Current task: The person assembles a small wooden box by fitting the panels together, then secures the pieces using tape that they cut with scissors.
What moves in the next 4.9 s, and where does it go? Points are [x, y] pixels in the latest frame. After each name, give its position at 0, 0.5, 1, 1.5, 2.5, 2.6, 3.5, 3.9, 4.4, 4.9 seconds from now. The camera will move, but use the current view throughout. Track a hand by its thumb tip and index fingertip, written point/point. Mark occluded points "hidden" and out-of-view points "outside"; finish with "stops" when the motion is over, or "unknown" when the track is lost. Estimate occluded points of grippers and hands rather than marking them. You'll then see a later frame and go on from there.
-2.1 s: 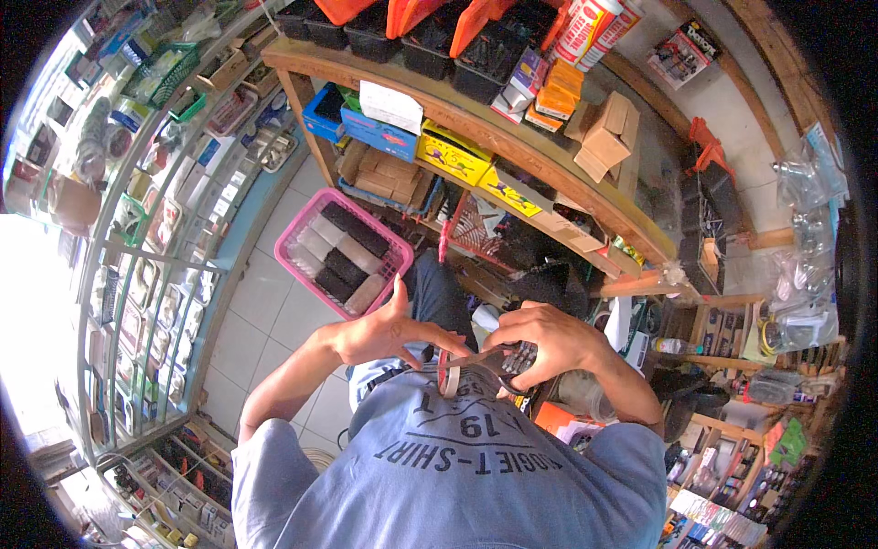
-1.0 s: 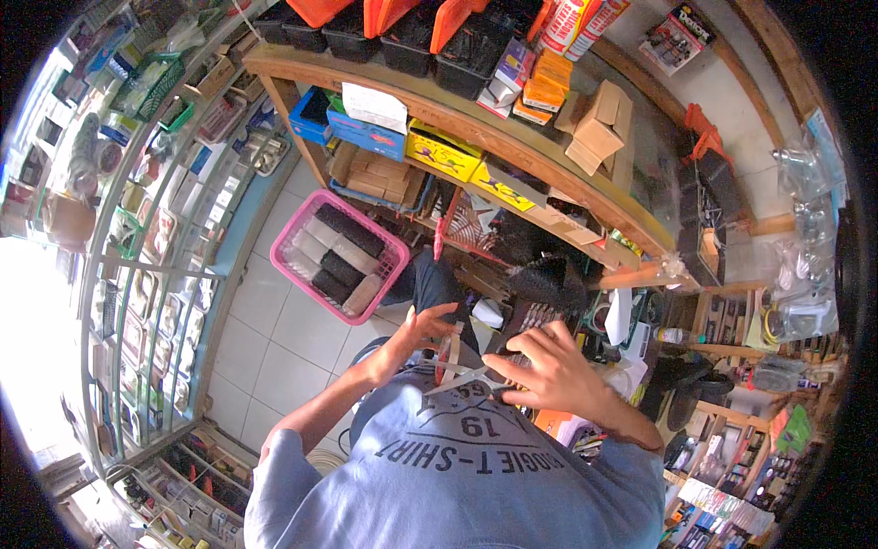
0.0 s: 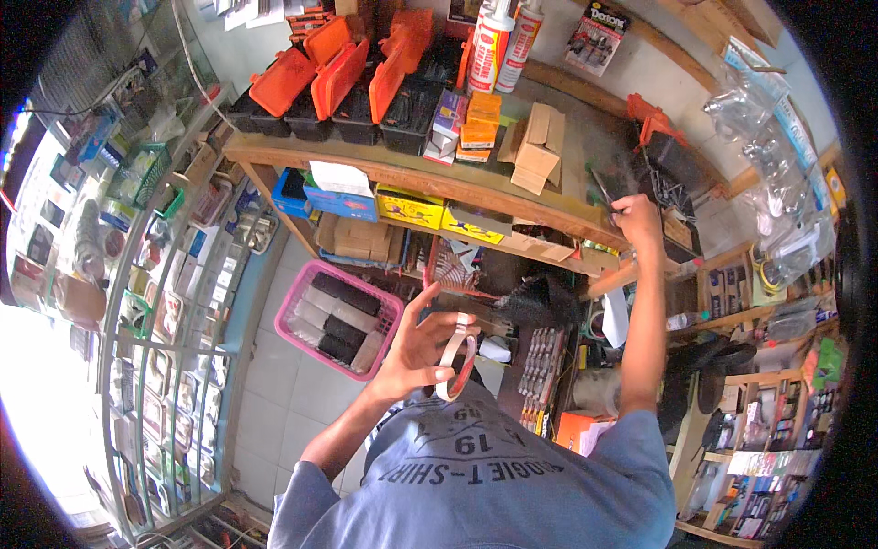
small brown cardboard box: [538, 147] [538, 147] [538, 147] [538, 147] [538, 147] [538, 147] [539, 171] stops
roll of tape: [457, 364] [476, 313] [612, 201] stops
left hand: [455, 376]/[433, 284] [494, 342]/[432, 261] [401, 255]/[502, 236] [411, 301]/[511, 254] [488, 297]/[449, 220] [476, 286]/[438, 219] [535, 215]/[548, 184] [539, 211]/[553, 188] [545, 214]/[553, 196] [545, 215]/[556, 182]
right hand: [611, 215]/[616, 205] [504, 316]/[493, 309] [600, 221]/[604, 208] [547, 252]/[558, 215] [531, 222]/[559, 211] [551, 191]/[576, 178] [531, 159]/[543, 110] [584, 148]/[593, 127] [602, 207]/[602, 186] [591, 197]/[594, 178]

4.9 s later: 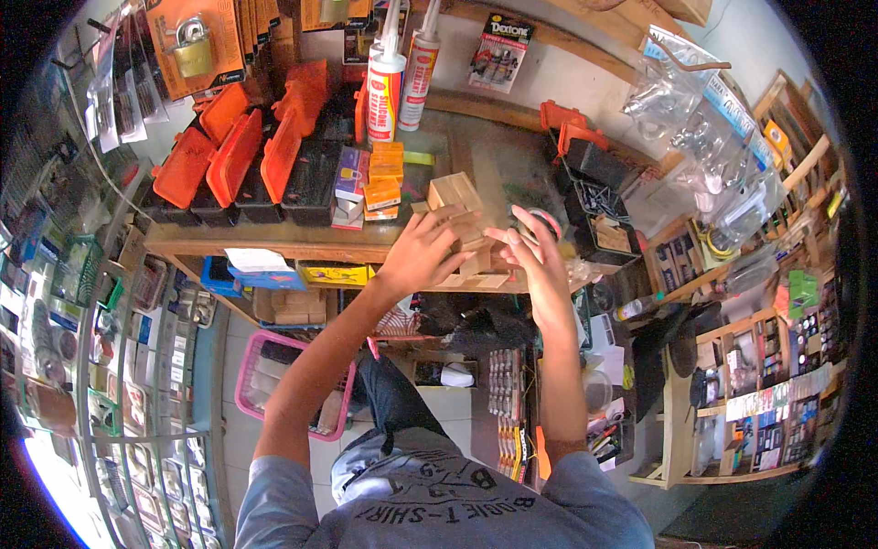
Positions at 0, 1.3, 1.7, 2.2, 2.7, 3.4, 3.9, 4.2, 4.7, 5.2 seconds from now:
right hand: [511, 234]/[514, 208] [499, 229]/[521, 208] [516, 242]/[527, 207] [509, 236]/[519, 200] [485, 238]/[493, 230] [481, 240]/[485, 211] [480, 240]/[487, 232] [490, 234]/[502, 208] [533, 308]/[537, 293] [526, 339]/[528, 326]

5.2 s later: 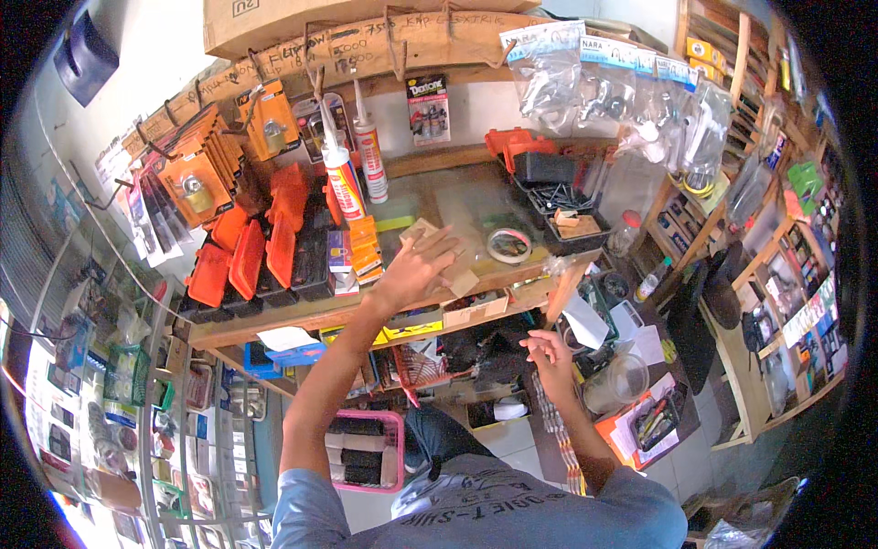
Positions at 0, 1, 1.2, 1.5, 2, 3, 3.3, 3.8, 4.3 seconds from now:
small brown cardboard box: [436, 255] [487, 290] [481, 299] [483, 304] [482, 315] [483, 294] [474, 287] [429, 242] [429, 239]
left hand: [447, 286]/[454, 259] [486, 320]/[459, 277] [492, 333]/[464, 295] [494, 341]/[476, 318] [499, 354]/[471, 345] [502, 367]/[499, 335] [472, 306]/[489, 255] [438, 239]/[453, 226] [475, 283]/[459, 249]
right hand: [532, 345]/[531, 333] [490, 315]/[480, 280] [502, 325]/[493, 272] [513, 329]/[497, 279] [517, 343]/[494, 285] [528, 357]/[505, 290] [505, 318]/[475, 273] [509, 271]/[511, 257] [513, 282]/[515, 274]

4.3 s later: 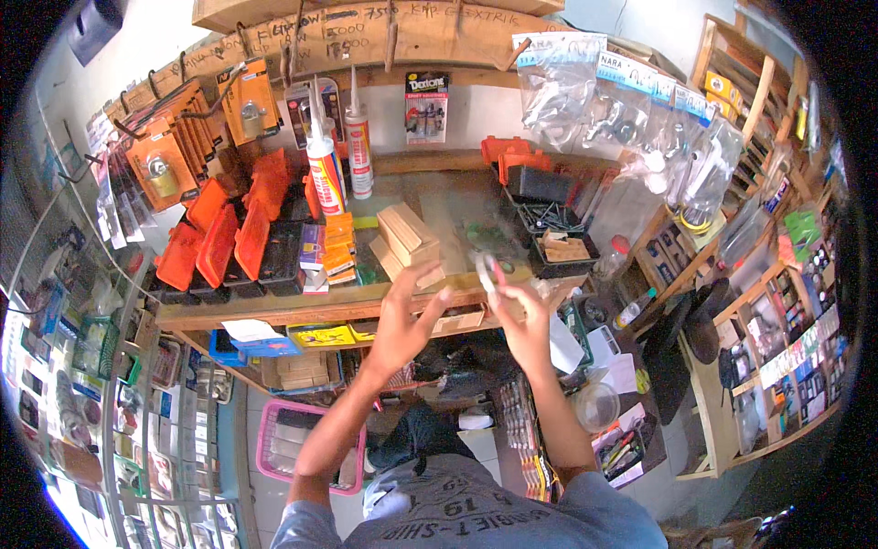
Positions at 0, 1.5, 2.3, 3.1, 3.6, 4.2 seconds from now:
roll of tape: [487, 274] [416, 486] [417, 490] [467, 495] [457, 493] [432, 487]
black-handled scissors: hidden [532, 277] [472, 464] [501, 469] [512, 396] [479, 258]
left hand: [451, 299]/[439, 260] [408, 457]/[427, 459] [352, 440]/[436, 463] [399, 439]/[476, 470] [445, 484]/[433, 444] [427, 473]/[402, 438]
right hand: [492, 301]/[496, 292] [531, 315]/[529, 285] [501, 476]/[470, 456] [520, 485]/[492, 464] [535, 417]/[526, 385] [476, 269]/[491, 249]

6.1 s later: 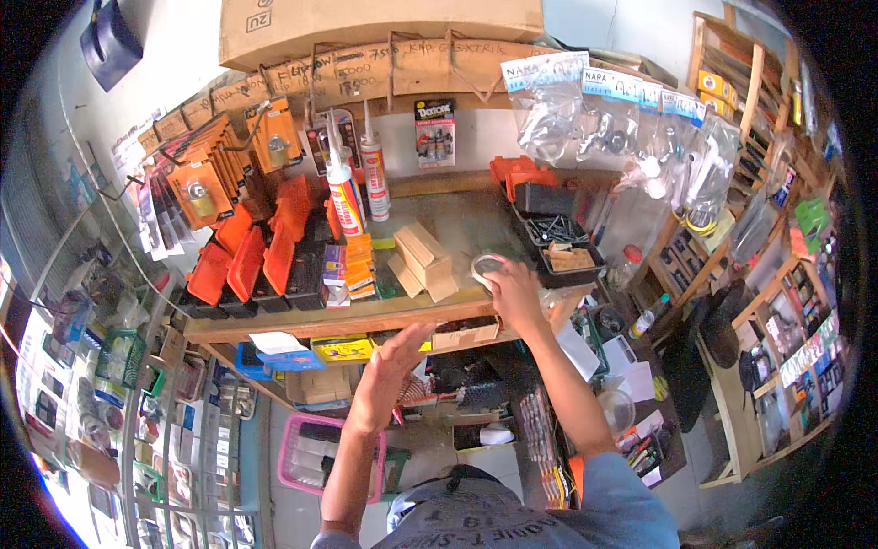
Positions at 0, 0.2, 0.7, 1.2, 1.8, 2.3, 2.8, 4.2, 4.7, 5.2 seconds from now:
left hand: [376, 351]/[418, 325] [378, 340]/[437, 320] [418, 343]/[458, 318] [433, 292]/[398, 244] [433, 285]/[432, 257] [434, 286]/[430, 260] [435, 287]/[433, 260] [426, 287]/[434, 269] [427, 287]/[433, 272] [433, 282]/[435, 269]
right hand: [492, 286]/[489, 273] [473, 306]/[477, 278] [466, 329]/[474, 301] [466, 297]/[480, 284] [476, 300]/[466, 272] [465, 298]/[455, 267] [466, 296]/[453, 268] [469, 283]/[452, 256] [469, 273]/[454, 261] [469, 278]/[455, 268]

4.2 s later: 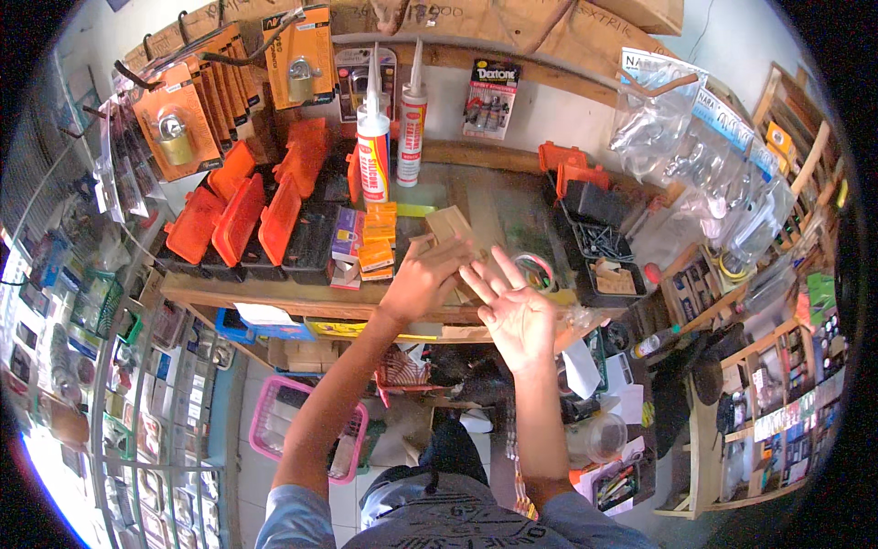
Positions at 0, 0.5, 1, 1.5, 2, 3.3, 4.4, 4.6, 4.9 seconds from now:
small brown cardboard box: [450, 240] [451, 240] [452, 241] [454, 247] [455, 247] [452, 243] [484, 244] [478, 247] [457, 238]
left hand: [454, 277]/[468, 259] [456, 277]/[466, 261] [464, 274]/[469, 258] [460, 272]/[464, 249] [457, 272]/[458, 242] [452, 264]/[454, 255] [454, 290]/[444, 266] [469, 321]/[441, 274] [459, 344]/[437, 301]
right hand: [513, 290]/[495, 250] [513, 277]/[494, 255] [510, 281]/[493, 262] [480, 263]/[485, 234] [478, 258]/[473, 242] [474, 248]/[478, 251] [481, 262]/[470, 244] [472, 272]/[466, 248] [458, 277]/[463, 237]

